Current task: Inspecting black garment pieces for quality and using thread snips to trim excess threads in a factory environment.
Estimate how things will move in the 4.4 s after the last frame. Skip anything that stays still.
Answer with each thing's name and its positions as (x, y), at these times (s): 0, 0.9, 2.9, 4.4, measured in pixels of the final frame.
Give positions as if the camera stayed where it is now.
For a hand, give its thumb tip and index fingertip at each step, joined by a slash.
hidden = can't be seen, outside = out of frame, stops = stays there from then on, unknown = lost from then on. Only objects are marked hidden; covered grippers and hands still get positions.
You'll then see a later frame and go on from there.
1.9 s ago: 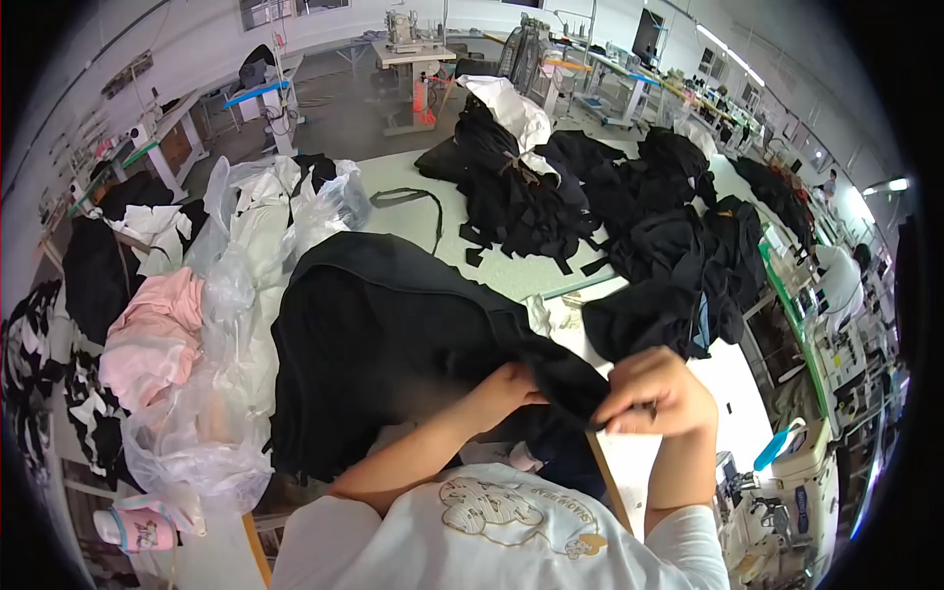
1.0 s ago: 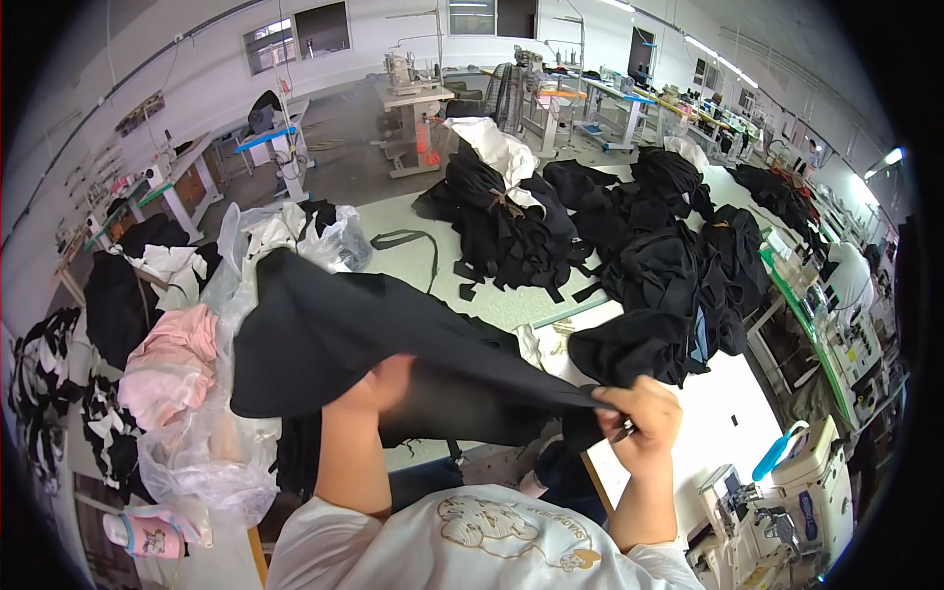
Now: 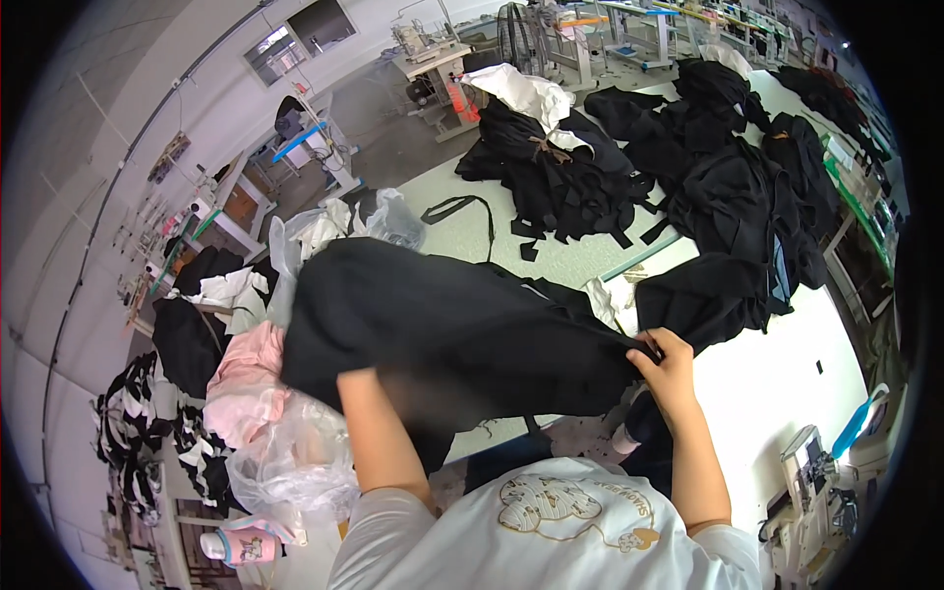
black thread snips: (652, 350) (673, 340) (677, 258) (631, 260)
black garment piece: (450, 332) (480, 346) stops
black garment piece: (701, 299) (701, 299) (601, 340) (531, 380)
left hand: (358, 301)/(331, 278) (588, 348)/(611, 343) (452, 336)/(399, 279) (471, 252)/(484, 254)
right hand: (634, 355)/(642, 341) (651, 338)/(668, 320) (656, 290)/(656, 276) (603, 306)/(611, 284)

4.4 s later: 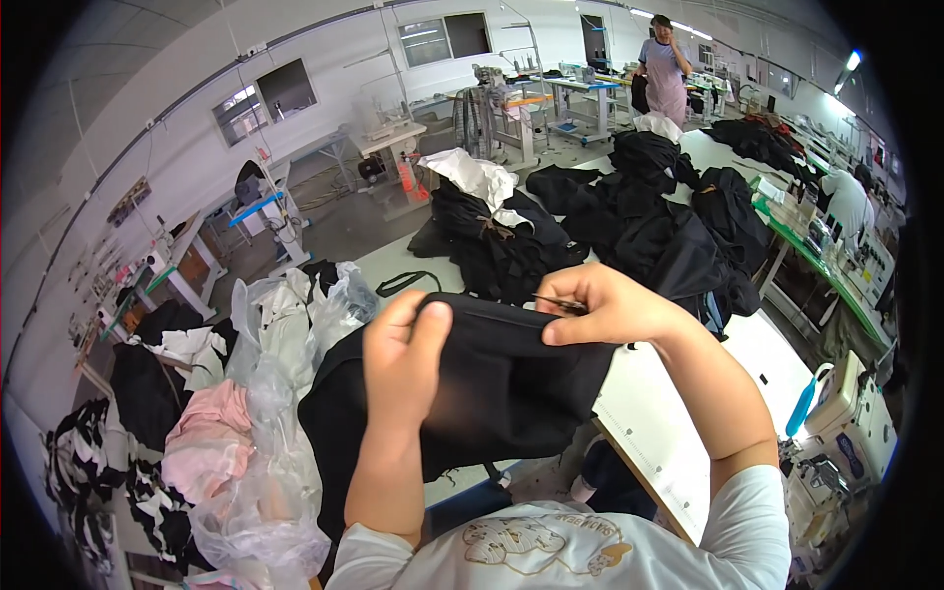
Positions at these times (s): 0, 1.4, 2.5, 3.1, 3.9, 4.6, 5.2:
black thread snips: (566, 305) (573, 360) (597, 402) (595, 368) (553, 391) (587, 378) (555, 415)
black garment piece: (501, 376) (433, 418) (452, 381) (440, 385) stops
black garment piece: hidden hidden (655, 350) (652, 356) (636, 374) (636, 361) (634, 373)
left hand: (442, 305)/(451, 308) (450, 436)/(456, 437) (377, 365)/(363, 366) (556, 392)/(558, 384) (539, 397)/(550, 362) (487, 350)/(483, 351) (529, 379)/(527, 372)
right hand: (547, 343)/(552, 326) (553, 367)/(541, 356) (592, 409)/(593, 396) (582, 386)/(586, 364) (550, 386)/(549, 395) (570, 380)/(576, 367) (542, 414)/(558, 402)

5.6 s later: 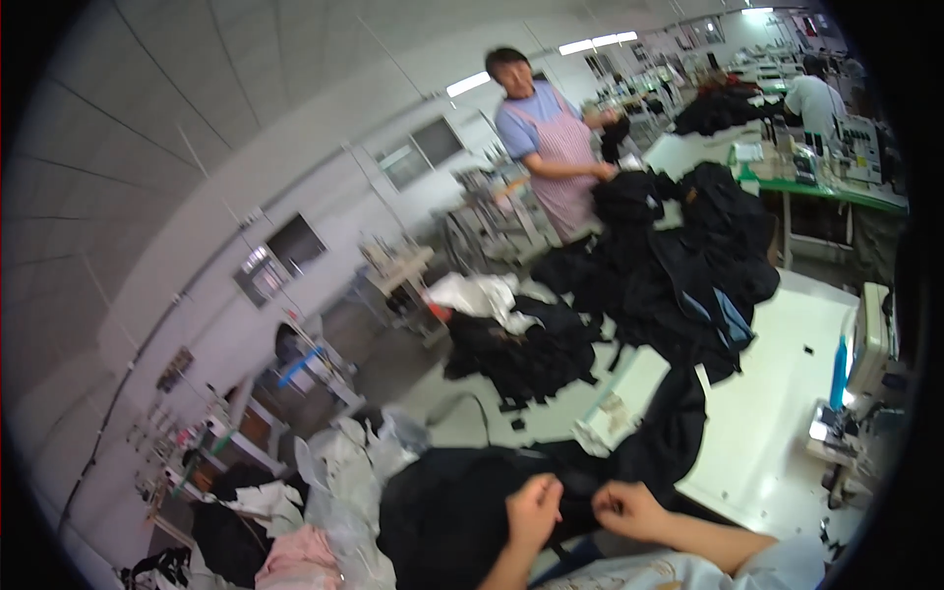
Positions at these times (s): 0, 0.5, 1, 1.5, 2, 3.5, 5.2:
black thread snips: (615, 507) (657, 473) (690, 441) stops
black garment piece: (661, 440) (668, 440) (677, 416) stops
left hand: (560, 485)/(560, 482) (622, 470)/(620, 473) (664, 437)/(663, 430) (658, 444)/(663, 430) (654, 450)/(662, 431) (662, 450)/(667, 432) (663, 449)/(668, 432)
right hand: (598, 517)/(600, 507) (639, 515)/(647, 511) (675, 442)/(675, 445) (666, 446)/(668, 448) stops

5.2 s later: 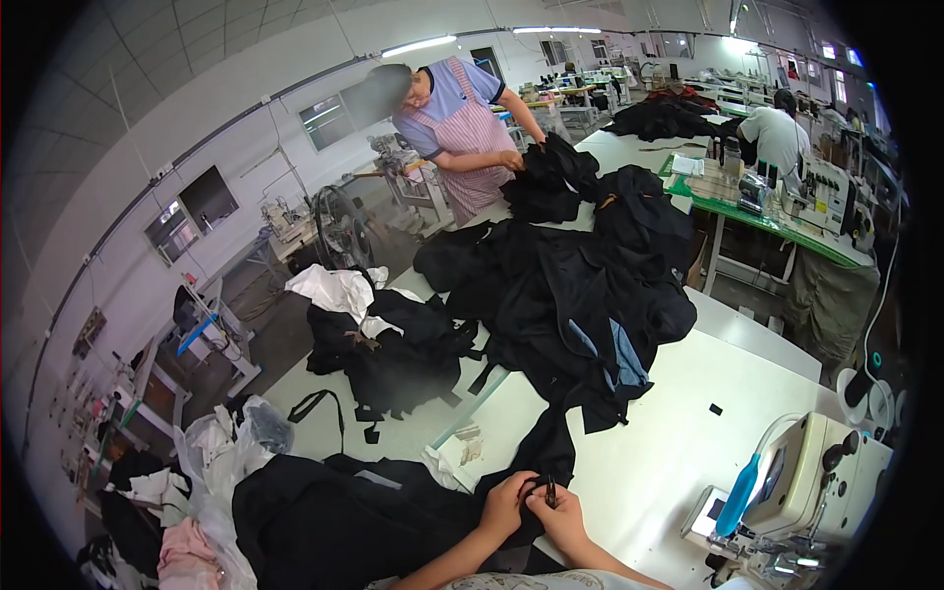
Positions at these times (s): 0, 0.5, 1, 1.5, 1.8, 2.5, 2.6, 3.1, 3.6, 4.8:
black thread snips: (552, 493) (551, 492) (552, 494) (553, 491) (554, 492) (553, 495) (553, 494) (554, 495) (553, 493) (537, 522)
black garment piece: (543, 457) (542, 455) (543, 452) (545, 452) (545, 451) (544, 450) (544, 450) (545, 450) (544, 450) (494, 506)
left hand: (526, 492)/(533, 475) (527, 489)/(534, 474) (527, 491)/(535, 476) (529, 492)/(536, 476) (535, 491)/(540, 478) (539, 494)/(541, 482) (539, 494)/(541, 482) (539, 494)/(541, 482) (540, 490)/(540, 479) (449, 501)/(446, 497)
right hand: (529, 499)/(530, 500) (529, 498)/(530, 499) (529, 500)/(531, 501) (532, 500)/(532, 500) (533, 500)/(534, 501) (531, 501)/(534, 501) (532, 501)/(534, 502) (532, 502)/(535, 501) (530, 499)/(532, 499) (517, 532)/(522, 526)

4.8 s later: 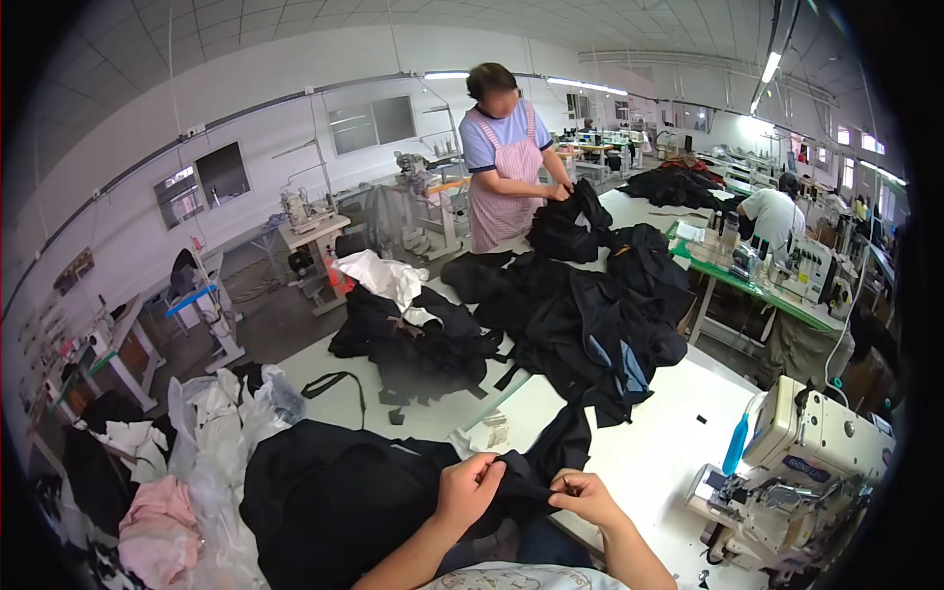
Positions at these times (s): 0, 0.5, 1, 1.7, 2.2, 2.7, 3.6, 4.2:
black thread snips: (566, 491) (534, 530) (551, 521) (577, 504) (539, 518) (551, 520) (567, 510) (564, 512)
black garment piece: (534, 472) (499, 506) (477, 499) (483, 491) (536, 484) (521, 490) (483, 497) (484, 496)
left hand: (500, 463)/(496, 460) (446, 498)/(444, 493) (382, 488)/(386, 484) (384, 474)/(389, 472) (523, 529)/(522, 509) (491, 509)/(489, 504) (419, 490)/(417, 488) (416, 491)/(415, 489)
right hand: (549, 501)/(551, 496) (523, 536)/(522, 526) (535, 530)/(537, 518) (567, 511)/(569, 499) (530, 527)/(531, 516) (539, 529)/(542, 516) (556, 519)/(557, 507) (556, 521)/(555, 509)

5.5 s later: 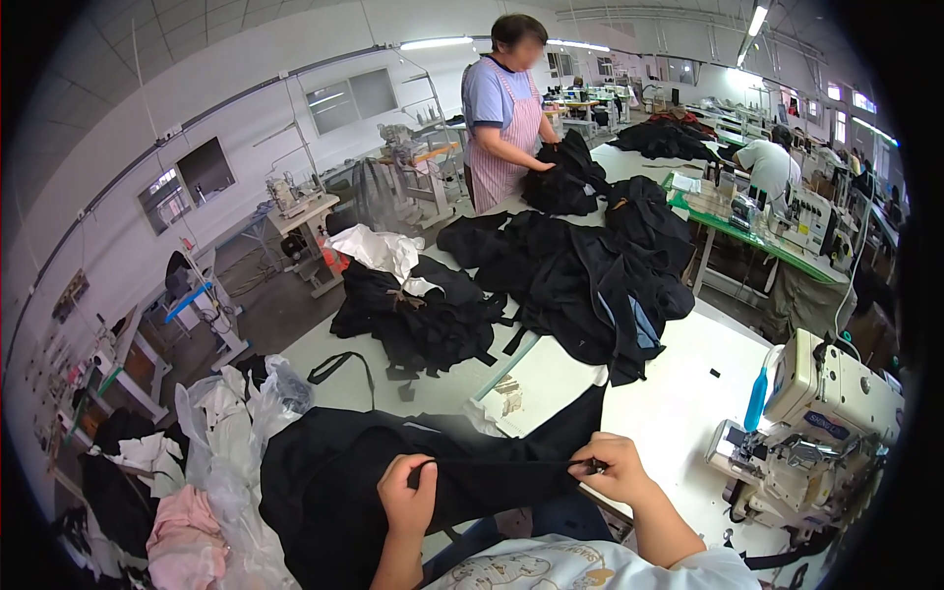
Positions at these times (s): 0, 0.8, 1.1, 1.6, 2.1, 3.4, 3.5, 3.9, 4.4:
black thread snips: (590, 466) (563, 464) (580, 417) (589, 389) (622, 384) (555, 498) (564, 475) (545, 445) (538, 446)
black garment piece: (499, 475) (515, 484) (484, 481) (444, 477) (430, 483) outside (311, 569) (388, 480) (375, 487)
left hand: (431, 465)/(429, 460) (493, 474)/(488, 469) (431, 454)/(434, 457) (351, 454)/(360, 453) (339, 464)/(331, 458) (256, 474)/(235, 434) (257, 460)/(239, 424) (278, 434)/(265, 411) (311, 465)/(295, 453)
right hand: (574, 472)/(576, 465) (547, 477)/(549, 464) (561, 437)/(564, 426) (576, 400)/(579, 389) (597, 377)/(598, 367) (535, 511)/(536, 502) (547, 485)/(549, 479) (539, 454)/(539, 441) (529, 458)/(531, 448)

